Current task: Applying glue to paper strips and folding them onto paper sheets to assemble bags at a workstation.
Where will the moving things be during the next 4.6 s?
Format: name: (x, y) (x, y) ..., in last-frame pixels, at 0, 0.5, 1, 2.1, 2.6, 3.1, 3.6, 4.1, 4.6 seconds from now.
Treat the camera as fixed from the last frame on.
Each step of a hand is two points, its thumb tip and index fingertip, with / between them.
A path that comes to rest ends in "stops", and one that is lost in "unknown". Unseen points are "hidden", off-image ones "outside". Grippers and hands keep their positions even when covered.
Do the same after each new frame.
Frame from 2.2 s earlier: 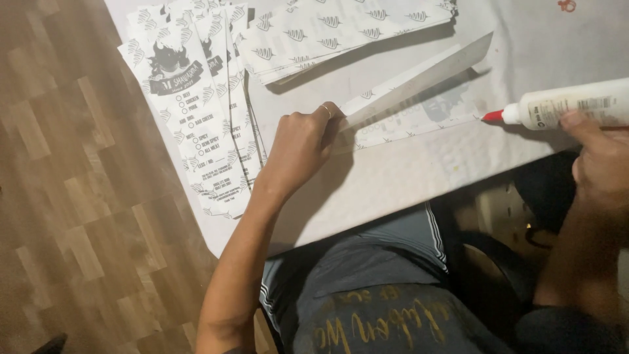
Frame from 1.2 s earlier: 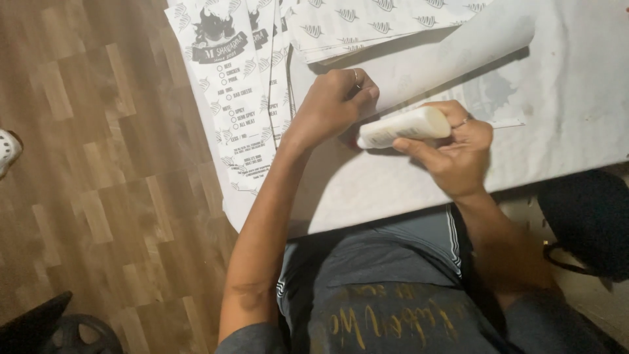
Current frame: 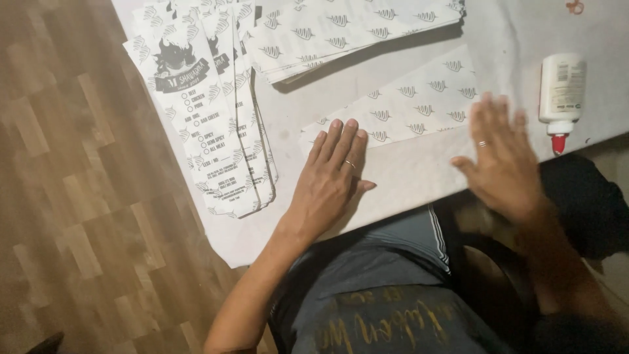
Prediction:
white glue bottle with red nozzle: (561, 96) (561, 96) (561, 96) (553, 107) (534, 118) (487, 132) (469, 126) (570, 96) (476, 122)
tapered printed paper bag: (403, 110) (406, 174) (234, 152) (224, 116) stops
tapered printed paper bag: (362, 29) (362, 29) (382, 80) (406, 112) (403, 111) (405, 110) (416, 109) (417, 109) (417, 103)
left hand: (376, 184)/(366, 136) (374, 206)/(379, 195) (210, 174)/(207, 166) (364, 156)/(358, 139) (355, 159)/(363, 142) (341, 158)/(358, 149) (350, 135)/(345, 141) (343, 137)/(342, 140) (345, 128)/(343, 132)
right hand: (450, 155)/(475, 104) (397, 81)/(399, 31) (415, 95)/(401, 92) (559, 110)/(579, 87) (527, 124)/(569, 112) (480, 137)/(524, 115) (458, 135)/(486, 114) (565, 94)/(602, 84) (472, 126)/(503, 106)

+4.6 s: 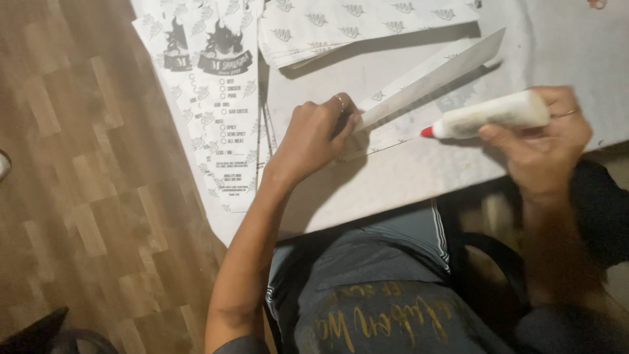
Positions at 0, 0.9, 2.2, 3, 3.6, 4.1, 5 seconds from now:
white glue bottle with red nozzle: (488, 116) (566, 93) (577, 106) (579, 97) (541, 111) (496, 113) (469, 118)
tapered printed paper bag: (428, 93) (413, 105) (432, 155) (213, 92) stops
tapered printed paper bag: (371, 20) (371, 20) (371, 20) (412, 102) (410, 103) (420, 99) (414, 93)
left hand: (353, 117)/(351, 121) (382, 171)/(367, 130) (351, 213)/(356, 207) (351, 147)/(358, 125) (357, 138)/(351, 138) (347, 122)/(345, 121) (341, 109)/(339, 119)
right hand: (484, 121)/(517, 101) (583, 81)/(575, 70) (408, 54)/outside (564, 99)/(614, 65) (539, 116)/(575, 103) (487, 117)/(517, 98) (469, 121)/(486, 108)

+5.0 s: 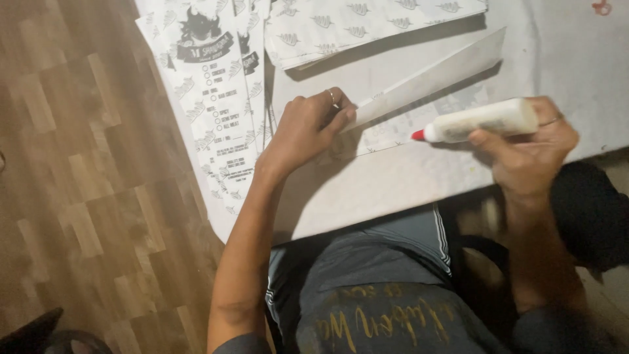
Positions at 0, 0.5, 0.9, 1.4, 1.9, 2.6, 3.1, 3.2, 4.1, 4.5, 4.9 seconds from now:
white glue bottle with red nozzle: (479, 122) (361, 148) (464, 122) (596, 90) (596, 90) (596, 90) (596, 90) (596, 90) (544, 120) (511, 127) (482, 123)
tapered printed paper bag: (423, 96) (406, 91) (403, 109) (410, 107) (405, 114) (416, 185) (198, 95) (211, 99) (219, 106) stops
tapered printed paper bag: (378, 20) (378, 20) (378, 20) (378, 20) (378, 20) (380, 20) (403, 110) (405, 108) (408, 104) (415, 105) (425, 100)
left hand: (348, 111)/(347, 121) (341, 106)/(343, 111) (361, 166)/(367, 152) (349, 166)/(371, 143) (353, 186)/(347, 182) (390, 208)/(399, 199) (199, 130)/(169, 116) (200, 125)/(174, 112) (352, 135)/(350, 147) (371, 137)/(357, 141) (361, 116)/(349, 125)
right hand: (477, 125)/(494, 112) (359, 159)/(380, 135) unknown

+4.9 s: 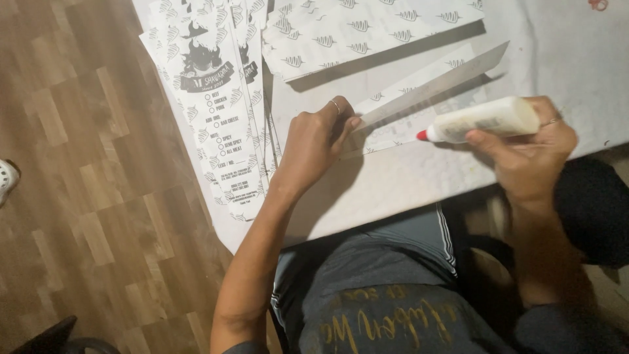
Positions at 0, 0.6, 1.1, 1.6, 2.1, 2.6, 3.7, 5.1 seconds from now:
white glue bottle with red nozzle: (480, 121) (573, 104) (424, 131) (452, 104) (583, 77) (582, 84) stops
tapered printed paper bag: (423, 100) (425, 106) (410, 91) (403, 89) (403, 112) stops
left hand: (359, 119)/(347, 127) (358, 118)/(344, 130) (339, 100)/(332, 117) (342, 118)/(342, 124) (340, 159)/(339, 150) (335, 162)/(340, 155) (355, 178)/(359, 152) (429, 191)/(392, 112)
right hand: (473, 126)/(498, 110) (559, 103)/(607, 89) (426, 137)/(442, 119) (460, 111)/(502, 83) (584, 79)/(579, 75) (471, 118)/(466, 121) (430, 160)/(428, 135) (420, 66)/(428, 18)

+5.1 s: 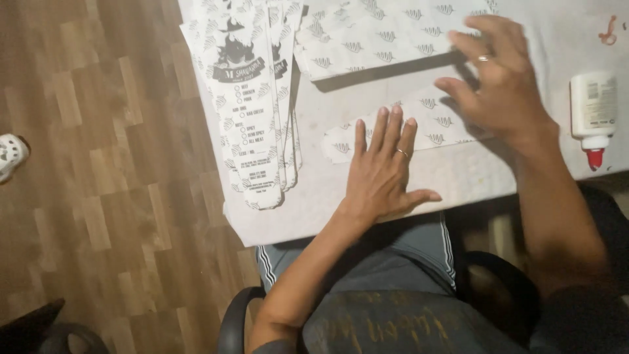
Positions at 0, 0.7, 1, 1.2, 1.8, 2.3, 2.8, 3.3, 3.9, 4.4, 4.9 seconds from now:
white glue bottle with red nozzle: (594, 112) (594, 112) (594, 112) (595, 110) (566, 106) (511, 92) (574, 72) (471, 104) (479, 89) (555, 58) (564, 67)
tapered printed paper bag: (418, 126) (265, 110) (248, 100) (257, 94) stops
tapered printed paper bag: (398, 37) (419, 125) (425, 121) (425, 121) (430, 103) (445, 84) (443, 84) (432, 88) (424, 92) stops
left hand: (439, 200)/(410, 122) (252, 142)/(235, 126) (234, 107)/(223, 96) (353, 148)/(350, 125) (378, 138)/(381, 135) (384, 113)/(380, 116) (381, 114)/(378, 113) (374, 103)/(369, 115) (396, 134)/(379, 127) (392, 162)/(393, 128) (424, 167)/(398, 112)
right hand: (440, 81)/(452, 38) (436, 142)/(427, 121) (548, 121)/(567, 102) (588, 123)/(611, 112) (550, 118)/(576, 103) (484, 104)/(502, 87) (541, 79)/(580, 67) (459, 113)/(474, 96) (478, 101)/(500, 77) (527, 78)/(542, 64) (479, 116)/(510, 67)

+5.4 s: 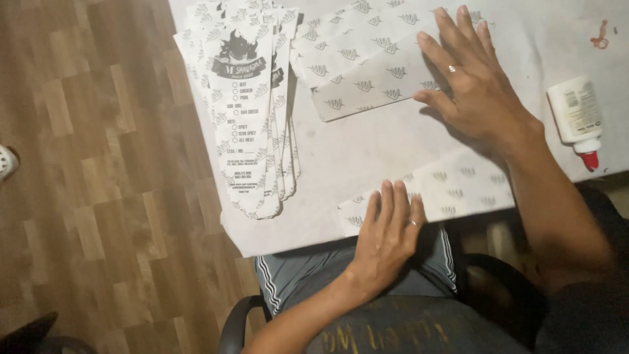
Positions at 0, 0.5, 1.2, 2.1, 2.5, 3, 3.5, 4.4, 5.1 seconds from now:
white glue bottle with red nozzle: (576, 115) (576, 115) (576, 115) (592, 167) (517, 174) (604, 171) (458, 181) (601, 167) (595, 165)
tapered printed paper bag: (437, 190) (212, 102) (259, 108) stops
tapered printed paper bag: (398, 74) (418, 127) (428, 149) (444, 156) (448, 150) (445, 150) (435, 140) (422, 154) (429, 153)
left hand: (404, 211)/(413, 196) (226, 135)/(211, 121) (396, 178)/(388, 143) (375, 165)/(376, 168) (375, 160)/(375, 160) (370, 163)/(374, 159) (373, 142)/(368, 154) (378, 215)/(394, 184) (399, 230)/(393, 175)
right hand: (417, 96)/(420, 33) (419, 167)/(415, 119) (500, 132)/(519, 98) (565, 178)/(606, 161) (488, 183)/(529, 172) (565, 175)/(613, 160) (446, 191)/(466, 171) (614, 161)/(621, 153) (487, 200)/(529, 158)

